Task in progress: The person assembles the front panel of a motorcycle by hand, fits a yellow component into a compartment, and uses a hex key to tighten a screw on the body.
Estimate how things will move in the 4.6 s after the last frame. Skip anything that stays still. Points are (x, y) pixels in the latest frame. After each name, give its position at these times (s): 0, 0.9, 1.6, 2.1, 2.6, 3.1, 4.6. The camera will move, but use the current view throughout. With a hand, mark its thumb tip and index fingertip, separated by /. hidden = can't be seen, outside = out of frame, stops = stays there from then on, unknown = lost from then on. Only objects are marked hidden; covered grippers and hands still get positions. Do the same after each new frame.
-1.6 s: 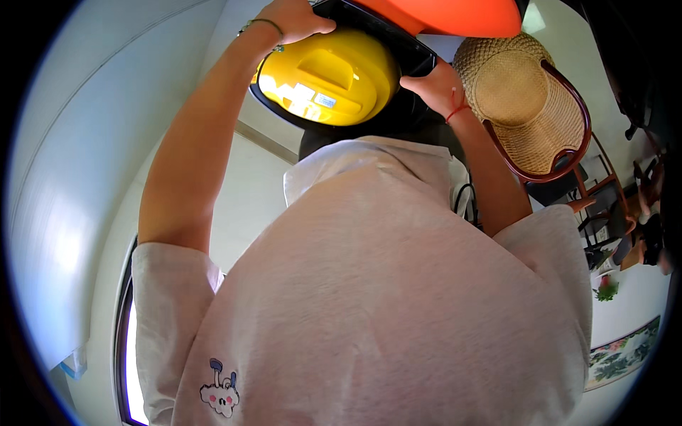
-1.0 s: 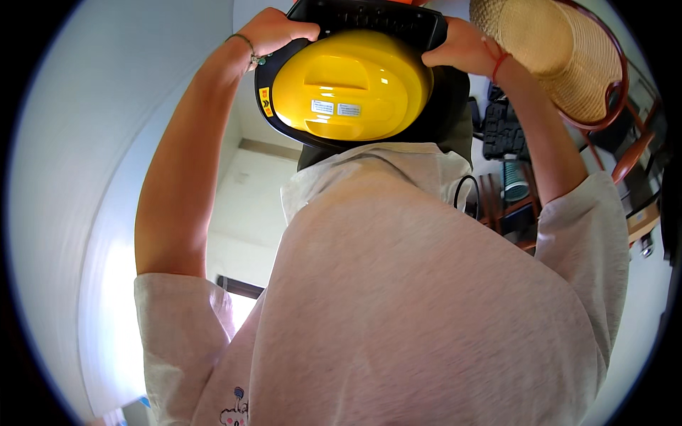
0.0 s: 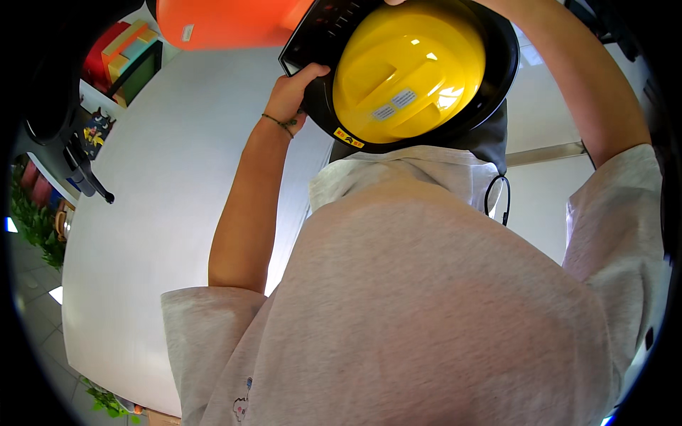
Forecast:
black plastic compartment: (325, 37) (351, 34) (355, 31) (360, 35) (363, 40) (361, 35) (357, 78)
yellow helmet-shaped component: (409, 72) (419, 81) (423, 82) (423, 87) stops
orange rounded panel: (226, 21) outside outside outside outside outside (229, 9)
left hand: (323, 68)/(326, 77) (316, 67)/(321, 69) (320, 66)/(323, 68) (315, 67)/(321, 72) (320, 66)/(323, 72) (323, 63)/(324, 70) (315, 26)/(336, 27)

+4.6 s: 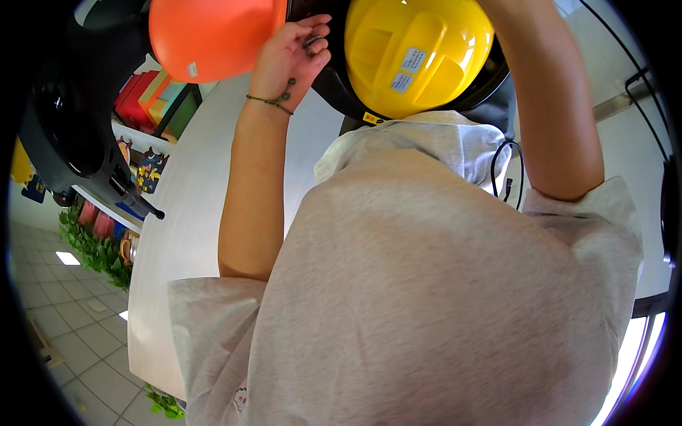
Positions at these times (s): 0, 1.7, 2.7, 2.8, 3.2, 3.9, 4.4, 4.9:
black L-shaped hex wrench: hidden (392, 35) (384, 33) (381, 34) (371, 47) (386, 28) (386, 25) (377, 30)
small silver screw: hidden (308, 26) (306, 20) (305, 21) (309, 14) (314, 7) (318, 3) (312, 8)
left hand: (300, 27)/(322, 21) (295, 21)/(313, 22) (294, 20)/(312, 18) (295, 19)/(313, 18) (300, 15)/(318, 11) (319, 3)/outside (315, 7)/(331, 2) (313, 16)/(324, 9)

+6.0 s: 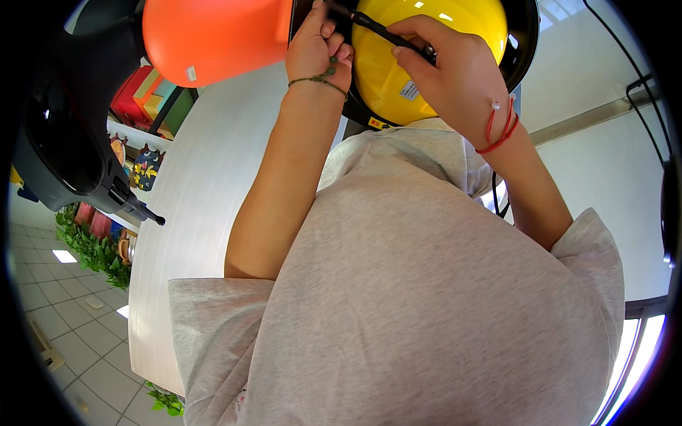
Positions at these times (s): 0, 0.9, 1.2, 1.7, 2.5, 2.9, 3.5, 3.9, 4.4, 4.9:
black L-shaped hex wrench: (387, 33) (386, 23) (376, 19) (387, 22) (386, 22) (384, 33) (388, 26) (382, 30) (382, 20) (376, 37)
left hand: (316, 5)/(327, 0) (340, 8)/(361, 7) (338, 9)/(361, 9) (348, 7)/(361, 9) (347, 7)/(371, 9) (350, 13)/(373, 19) (356, 7)/(382, 14) (349, 7)/(373, 15) (347, 8)/(375, 16) (344, 6)/(365, 19)
right hand: (398, 52)/(396, 32) (405, 41)/(419, 22) (400, 33)/(400, 31) (411, 66)/(428, 38) (410, 67)/(423, 38) (424, 23)/(414, 47) (412, 52)/(434, 22) (402, 55)/(428, 61) (418, 39)/(416, 45) (422, 35)/(407, 75)

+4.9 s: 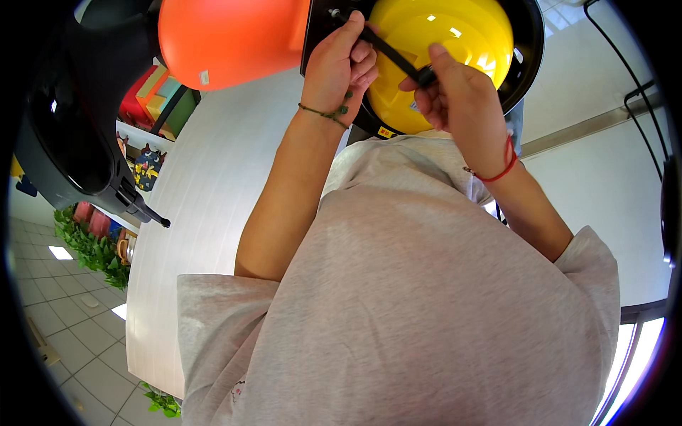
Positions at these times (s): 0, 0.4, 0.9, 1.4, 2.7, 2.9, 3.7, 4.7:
black L-shaped hex wrench: (387, 50) (388, 56) (391, 51) (389, 49) (392, 48) (385, 54) (408, 106) (392, 79)
small silver screw: hidden hidden hidden hidden hidden hidden (336, 67) (335, 44)
left hand: (356, 18)/(376, 31) (361, 25)/(378, 37) (372, 31)/(389, 43) (362, 18)/(383, 37) (364, 23)/(386, 40) (359, 25)/(380, 42) (329, 59)/(332, 45) (329, 39)/(344, 33)
right hand: (431, 51)/(415, 88) (412, 101)/(437, 67) (417, 80)/(419, 92) (428, 67)/(439, 60) (409, 91)/(429, 69) (409, 78)/(416, 72) (434, 132)/(442, 119) (418, 107)/(429, 103)

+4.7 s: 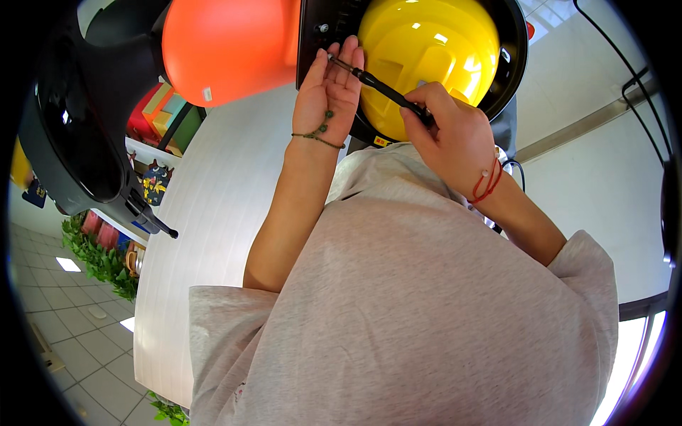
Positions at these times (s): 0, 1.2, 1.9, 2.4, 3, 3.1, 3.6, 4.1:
black L-shaped hex wrench: (384, 88) (378, 76) (377, 75) (376, 75) (373, 74) (373, 74) (370, 74) (376, 68)
small silver screw: (329, 58) (324, 43) stops
left hand: (323, 54)/(337, 47) (322, 48)/(339, 41) (321, 47)/(337, 39) (330, 48)/(351, 39) (331, 51)/(341, 40) (331, 49)/(340, 39) (334, 53)/(350, 42) (332, 50)/(349, 44)
right hand: (410, 114)/(420, 109) (397, 96)/(408, 86) (396, 95)/(407, 84) (392, 90)/(402, 86) (391, 92)/(401, 84) (390, 101)/(406, 87) (387, 102)/(400, 122) (403, 74)/(395, 89)

